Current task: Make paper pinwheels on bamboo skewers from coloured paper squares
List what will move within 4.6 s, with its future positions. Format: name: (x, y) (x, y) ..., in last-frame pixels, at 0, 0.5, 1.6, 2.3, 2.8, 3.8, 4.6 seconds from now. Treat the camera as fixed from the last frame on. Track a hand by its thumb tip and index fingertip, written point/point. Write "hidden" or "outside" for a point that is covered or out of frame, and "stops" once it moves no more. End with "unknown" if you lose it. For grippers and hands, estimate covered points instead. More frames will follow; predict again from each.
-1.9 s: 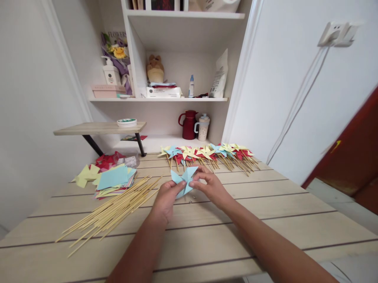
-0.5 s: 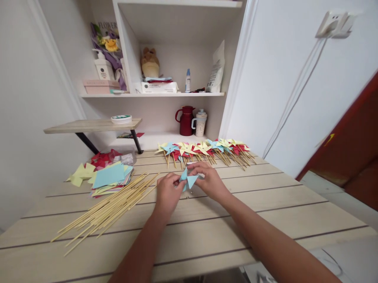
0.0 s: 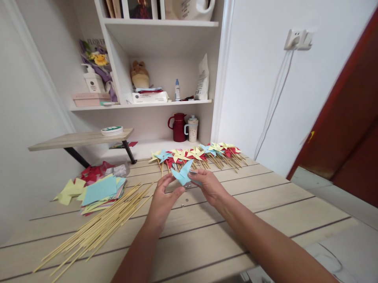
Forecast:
light blue paper pinwheel: (182, 175) (176, 181) (166, 183) (168, 184) (171, 184) (173, 188) (177, 187)
left hand: (183, 186)/(177, 177) (181, 186)/(179, 183) (166, 183)/(163, 186) (172, 185)/(171, 188) (175, 185)/(174, 190) (178, 187)/(177, 188) (181, 188)/(179, 188)
right hand: (188, 174)/(190, 177) (183, 181)/(184, 181) (183, 183)/(178, 174) (180, 183)/(178, 180) (179, 186)/(179, 187) (180, 186)/(181, 188) (182, 183)/(182, 182)

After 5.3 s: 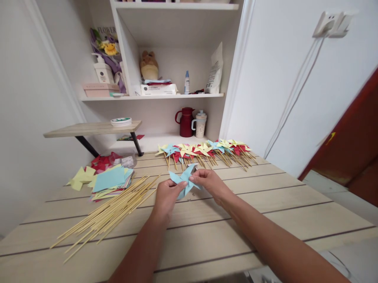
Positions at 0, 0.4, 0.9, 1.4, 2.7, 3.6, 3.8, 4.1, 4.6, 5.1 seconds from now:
right hand: (189, 178)/(194, 181) (191, 178)/(193, 181) (189, 181)/(192, 181) (188, 181)/(194, 184) (190, 177)/(197, 184) (189, 176)/(196, 182) (189, 176)/(195, 181) (188, 178)/(194, 181) (189, 178)/(193, 180) (194, 167)/(190, 170)

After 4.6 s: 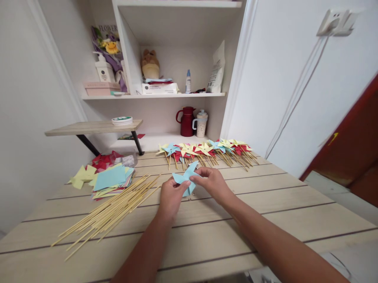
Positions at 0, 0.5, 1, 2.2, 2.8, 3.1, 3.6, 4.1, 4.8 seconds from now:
left hand: (192, 181)/(190, 179) (188, 178)/(186, 178) (188, 178)/(185, 177) (185, 175)/(184, 181) (187, 178)/(185, 179) (191, 178)/(189, 178) (193, 180)/(192, 179) (192, 181)/(191, 181) (188, 185)/(188, 183)
right hand: (191, 177)/(194, 180) (196, 167)/(191, 170) (193, 170)/(191, 180) (190, 177)/(192, 185) (190, 176)/(191, 180) (191, 175)/(194, 179) (192, 174)/(194, 179) (192, 176)/(193, 180) (193, 180)/(193, 182)

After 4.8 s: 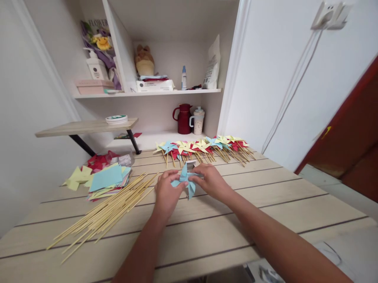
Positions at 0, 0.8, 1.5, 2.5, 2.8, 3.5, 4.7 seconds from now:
light blue paper pinwheel: (185, 180) (177, 172) (170, 169) (167, 169) (169, 170) (181, 171) (182, 175)
small metal pin: hidden hidden hidden hidden (188, 193) (186, 176) (185, 178)
left hand: (186, 182)/(185, 180) (178, 177)/(178, 176) (173, 173)/(170, 172) (171, 173)/(169, 173) (172, 174)/(171, 174) (182, 176)/(181, 174) (183, 177)/(186, 177)
right hand: (190, 177)/(190, 180) (193, 167)/(190, 166) (195, 190)/(192, 188) (192, 197)/(189, 197) (191, 193)/(190, 195) (187, 174)/(188, 179) (188, 177)/(187, 180)

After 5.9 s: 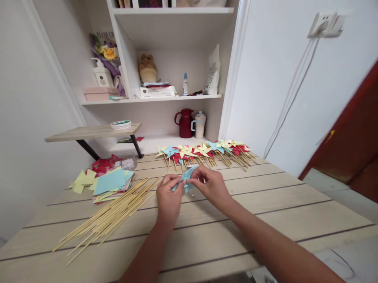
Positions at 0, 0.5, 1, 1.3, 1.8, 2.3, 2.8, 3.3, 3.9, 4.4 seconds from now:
right hand: (188, 179)/(194, 182) (189, 180)/(185, 168) (196, 181)/(186, 179) (197, 182)/(185, 180) (188, 180)/(184, 174) (188, 179)/(184, 174) (193, 182)/(185, 179) stops

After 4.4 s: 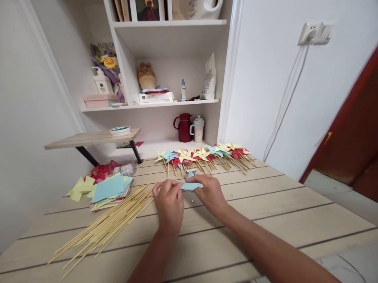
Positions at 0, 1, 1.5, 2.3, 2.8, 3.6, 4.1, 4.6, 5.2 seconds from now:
right hand: (192, 185)/(186, 183) (192, 183)/(188, 178) (189, 185)/(187, 175) (195, 186)/(188, 186) (193, 183)/(188, 181) (191, 183)/(188, 189) (188, 183)/(186, 180) (193, 185)/(185, 180) (195, 184)/(188, 184)

